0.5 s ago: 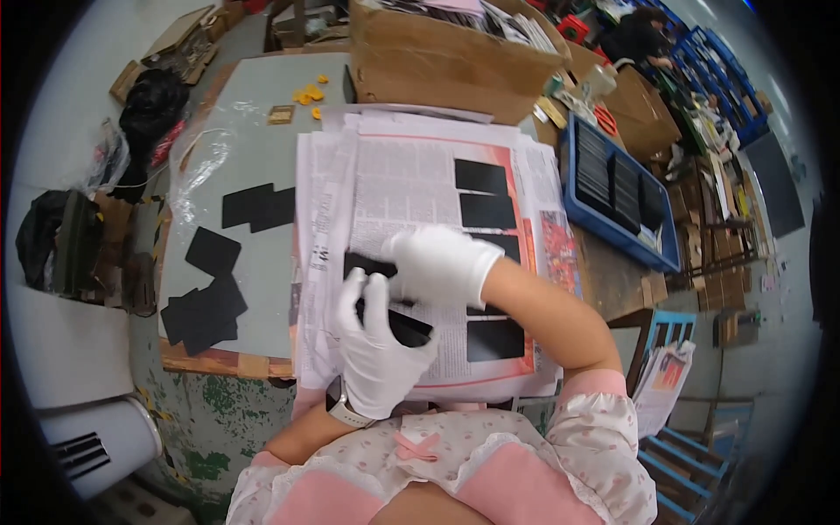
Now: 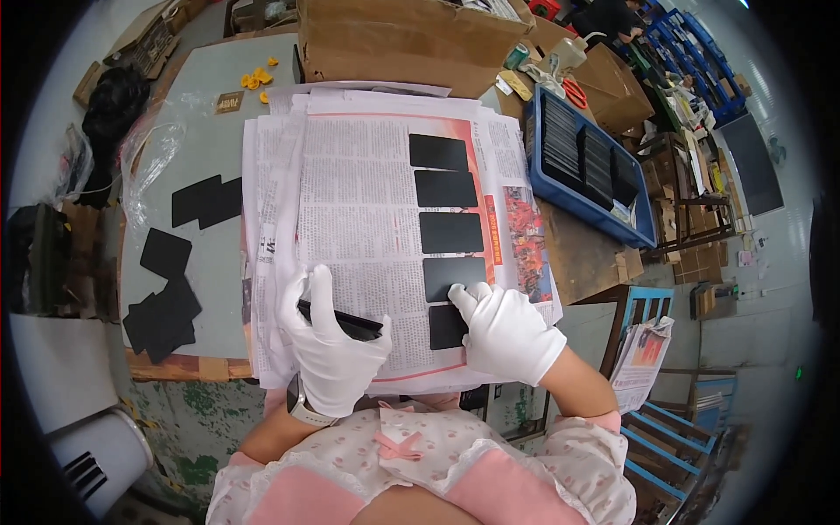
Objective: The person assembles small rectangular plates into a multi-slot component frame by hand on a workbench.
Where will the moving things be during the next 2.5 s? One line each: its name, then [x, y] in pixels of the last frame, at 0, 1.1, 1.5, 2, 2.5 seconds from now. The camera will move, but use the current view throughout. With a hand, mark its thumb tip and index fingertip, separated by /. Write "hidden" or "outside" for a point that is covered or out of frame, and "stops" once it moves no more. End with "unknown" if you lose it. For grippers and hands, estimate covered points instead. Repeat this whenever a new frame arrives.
black rectangular plate: [449, 327] [436, 194] [427, 168] [385, 264] hidden
left hand: [363, 313]/[308, 258] [366, 317]/[321, 262] [369, 317]/[328, 266] [373, 317]/[323, 267] [365, 317]/[304, 261]
right hand: [464, 327]/[451, 289] [451, 209]/[446, 170] [439, 185]/[425, 132] [399, 284]/[389, 244] [378, 363]/[354, 276]

